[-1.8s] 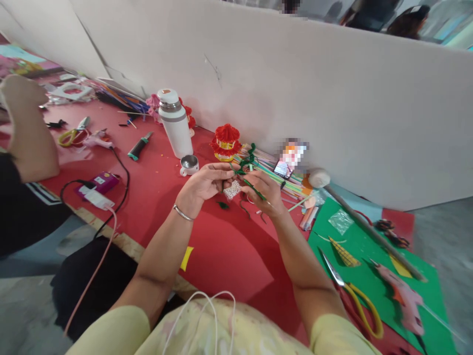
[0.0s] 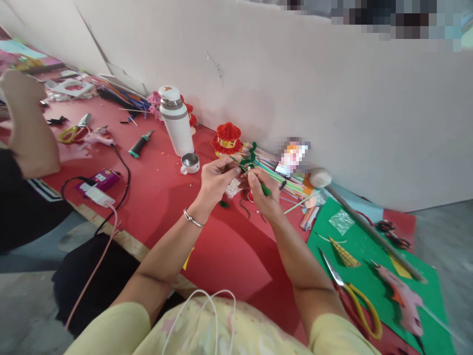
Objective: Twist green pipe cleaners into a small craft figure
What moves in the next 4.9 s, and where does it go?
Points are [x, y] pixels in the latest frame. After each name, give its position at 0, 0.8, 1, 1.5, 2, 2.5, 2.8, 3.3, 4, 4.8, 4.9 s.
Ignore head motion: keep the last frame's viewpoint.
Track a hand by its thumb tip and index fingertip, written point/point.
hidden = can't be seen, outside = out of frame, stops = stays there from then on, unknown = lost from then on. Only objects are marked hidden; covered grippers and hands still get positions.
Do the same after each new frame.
green pipe-cleaner craft stem with leaves: [248, 171] [245, 178] [245, 179] [248, 186] [248, 183] [248, 180] [248, 178] [247, 174] [247, 175] [248, 173] [249, 172]
left hand: [243, 169]/[242, 159] [235, 174]/[239, 166] [232, 174]/[236, 168] [231, 181]/[239, 177] [236, 179]/[240, 172] [239, 173]/[238, 167] [239, 171]/[238, 165] [237, 170]/[236, 163] [239, 166]/[237, 162] [238, 164]/[235, 160] [239, 163]/[235, 159]
right hand: [249, 176]/[242, 179] [250, 191]/[242, 175] [250, 191]/[241, 178] [255, 193]/[245, 186] [256, 190]/[246, 185] [255, 186]/[245, 184] [253, 183]/[242, 179] [255, 179]/[243, 176] [250, 182]/[240, 173] [271, 174]/[274, 157] [257, 181]/[257, 162]

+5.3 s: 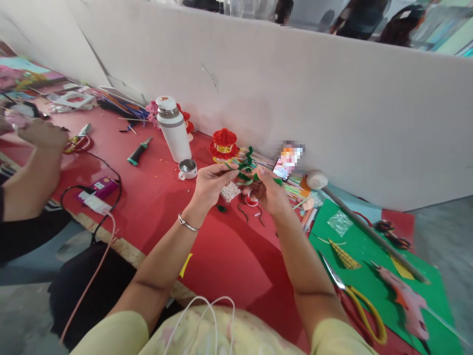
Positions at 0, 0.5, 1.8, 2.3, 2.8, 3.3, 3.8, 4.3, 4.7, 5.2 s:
green pipe-cleaner craft stem with leaves: [250, 177] [248, 174] [244, 173] [244, 174] [246, 173] [246, 175] [246, 176] [244, 181] stops
left hand: [239, 172]/[235, 167] [236, 170]/[234, 165] [240, 172]/[237, 162] [241, 173]/[237, 163] [239, 171]/[236, 163] [237, 172]/[236, 164] [236, 173]/[237, 163] [234, 177]/[236, 167] [231, 183]/[239, 173] [226, 178]/[231, 171]
right hand: [257, 167]/[253, 177] [255, 170]/[245, 180] [246, 180]/[241, 190] [246, 181]/[241, 189] [251, 176]/[243, 187] [256, 175]/[243, 180] [256, 178]/[243, 181] [253, 184]/[241, 183] [248, 192]/[239, 183] [267, 188]/[257, 180]

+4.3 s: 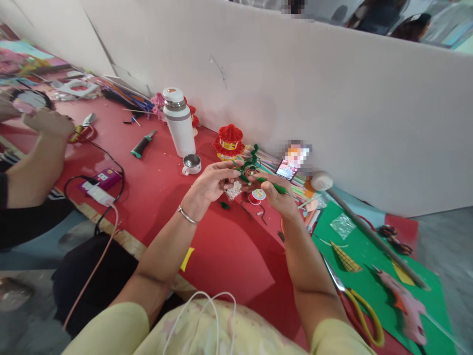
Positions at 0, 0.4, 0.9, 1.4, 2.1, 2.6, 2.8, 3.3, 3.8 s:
left hand: [242, 174]/[243, 164] [238, 180]/[246, 171] [234, 175]/[239, 168] [241, 169]/[239, 163] [249, 175]/[246, 166] [252, 175]/[249, 167] [250, 174]/[248, 167] [249, 172]/[246, 167] [247, 171]/[245, 166]
right hand: [261, 183]/[248, 180] [256, 190]/[247, 180] [276, 187]/[266, 178] [261, 178]/[247, 174] [252, 177]/[247, 173] [252, 179]/[246, 176] [252, 179]/[247, 177] [257, 176]/[251, 176] [302, 171]/[269, 174]

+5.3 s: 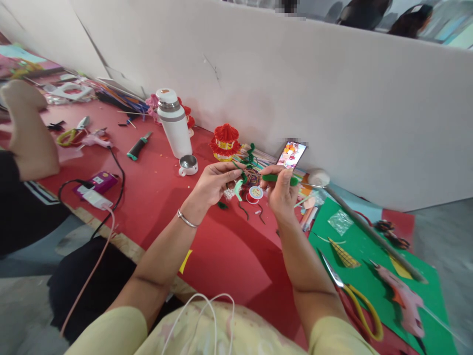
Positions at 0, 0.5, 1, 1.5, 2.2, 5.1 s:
right hand: [288, 168]/[261, 174] [266, 169]/[250, 171] [256, 165]/[244, 173] [254, 167]/[245, 184] [262, 166]/[248, 178] [260, 162]/[253, 178]

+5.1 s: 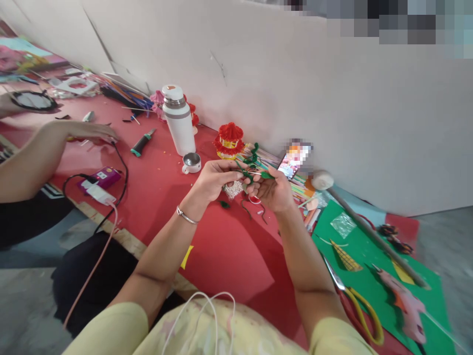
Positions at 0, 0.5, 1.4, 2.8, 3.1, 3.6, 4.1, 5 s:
green pipe-cleaner craft stem with leaves: [253, 175] [252, 176] [251, 175] [240, 177] [244, 181] [248, 179] [251, 173] [250, 179]
left hand: [245, 174]/[246, 167] [244, 175]/[243, 167] [239, 174]/[242, 173] [234, 175]/[235, 173] [235, 178]/[235, 177] [241, 177]/[244, 172] [248, 172]/[244, 164] [242, 175]/[244, 169]
right hand: [266, 162]/[258, 177] [265, 167]/[257, 181] [264, 171]/[252, 177] [241, 189]/[236, 181] [250, 187]/[240, 188] [265, 171]/[248, 182] [263, 176]/[243, 173] [260, 194]/[245, 180]

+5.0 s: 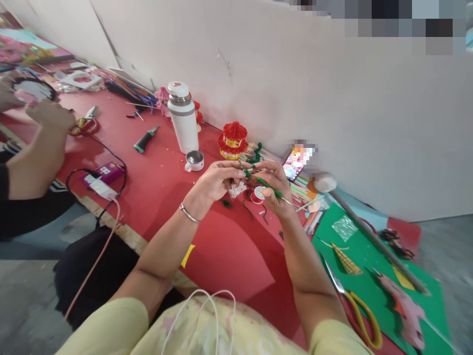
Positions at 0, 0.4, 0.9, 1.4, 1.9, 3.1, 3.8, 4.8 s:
green pipe-cleaner craft stem with leaves: [254, 178] [255, 181] [252, 182] [255, 189] [257, 180] [257, 168] [261, 167] [257, 170]
left hand: [246, 175]/[248, 168] [242, 177]/[248, 172] [237, 177]/[243, 174] [238, 186]/[246, 183] [251, 178]/[254, 176] [251, 162]/[241, 171] [256, 164]/[245, 174] [251, 161]/[238, 174]
right hand: [264, 195]/[249, 179] [261, 196]/[250, 178] [257, 192]/[250, 179] [266, 189]/[255, 192] [271, 170]/[256, 181] [283, 173]/[296, 163] [262, 180]/[253, 167] [244, 185]/[241, 188]

